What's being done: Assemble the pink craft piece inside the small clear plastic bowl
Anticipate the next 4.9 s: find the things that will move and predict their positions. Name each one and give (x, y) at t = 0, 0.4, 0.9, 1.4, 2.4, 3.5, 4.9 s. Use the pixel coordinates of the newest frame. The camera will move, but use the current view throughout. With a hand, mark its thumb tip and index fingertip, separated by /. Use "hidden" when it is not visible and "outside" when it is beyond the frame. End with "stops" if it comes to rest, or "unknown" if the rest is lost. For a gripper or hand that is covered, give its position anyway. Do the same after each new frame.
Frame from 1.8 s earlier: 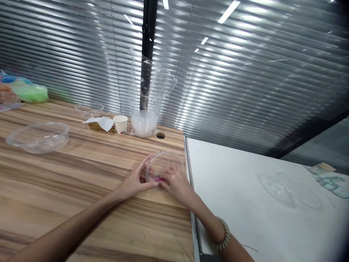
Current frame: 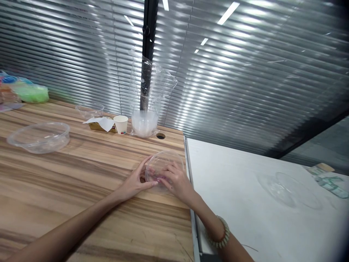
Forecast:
right hand: (161, 177)/(158, 176) (159, 180)/(159, 181) (168, 168)/(164, 170) (173, 168)/(163, 166) (162, 179)/(163, 179) (171, 167)/(165, 165) (165, 173)/(163, 175)

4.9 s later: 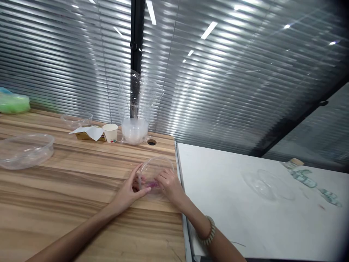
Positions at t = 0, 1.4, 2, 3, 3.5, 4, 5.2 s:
small clear plastic bowl: (157, 175) (148, 177) hidden (150, 176) (149, 179) (148, 182) (151, 173)
pink craft piece: (153, 185) (146, 200) (146, 200) (146, 200) (146, 200) (146, 200) (147, 180)
left hand: (149, 186)/(142, 165) (138, 170)/(141, 162) unknown
right hand: (157, 179)/(155, 182) (164, 180)/(156, 171) (192, 194)/(188, 182) (207, 210)/(203, 201) (202, 210)/(201, 201) (156, 181)/(151, 179) (154, 172)/(151, 173)

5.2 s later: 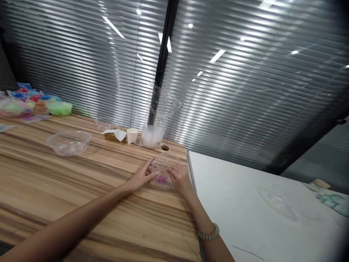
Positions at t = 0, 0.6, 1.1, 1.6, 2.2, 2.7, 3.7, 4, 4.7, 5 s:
small clear plastic bowl: (165, 172) (166, 171) (168, 172) (165, 170) (166, 169) (163, 171) (158, 167) stops
left hand: (158, 173)/(156, 157) (157, 175)/(156, 156) (159, 175)/(158, 157) (158, 171)/(156, 157) (158, 169)/(159, 160) (155, 172)/(157, 156) (164, 187)/(168, 181) (163, 186)/(163, 182) (160, 187)/(159, 181) (159, 184)/(157, 176)
right hand: (168, 171)/(165, 172) (167, 173)/(164, 174) (161, 180)/(158, 178) (163, 171)/(161, 173) (172, 170)/(165, 166) (177, 163)/(179, 154) (167, 168)/(167, 157) (166, 169)/(167, 158) (164, 171)/(167, 157) (164, 172)/(169, 157)

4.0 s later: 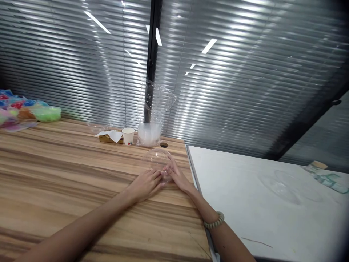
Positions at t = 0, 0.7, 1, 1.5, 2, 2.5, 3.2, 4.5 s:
left hand: (164, 185)/(165, 181) (162, 186)/(160, 180) (160, 183)/(157, 175) (160, 183)/(162, 175) (158, 180)/(157, 177) (158, 181)/(164, 175) (157, 179)/(159, 175) (157, 179)/(163, 176)

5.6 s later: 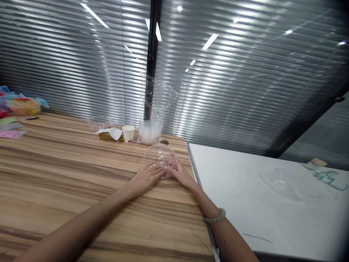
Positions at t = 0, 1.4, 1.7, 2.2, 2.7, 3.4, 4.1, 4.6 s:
left hand: (159, 176)/(168, 172) (157, 176)/(163, 174) (156, 175)/(161, 171) (157, 174)/(161, 171) (158, 174)/(162, 172) stops

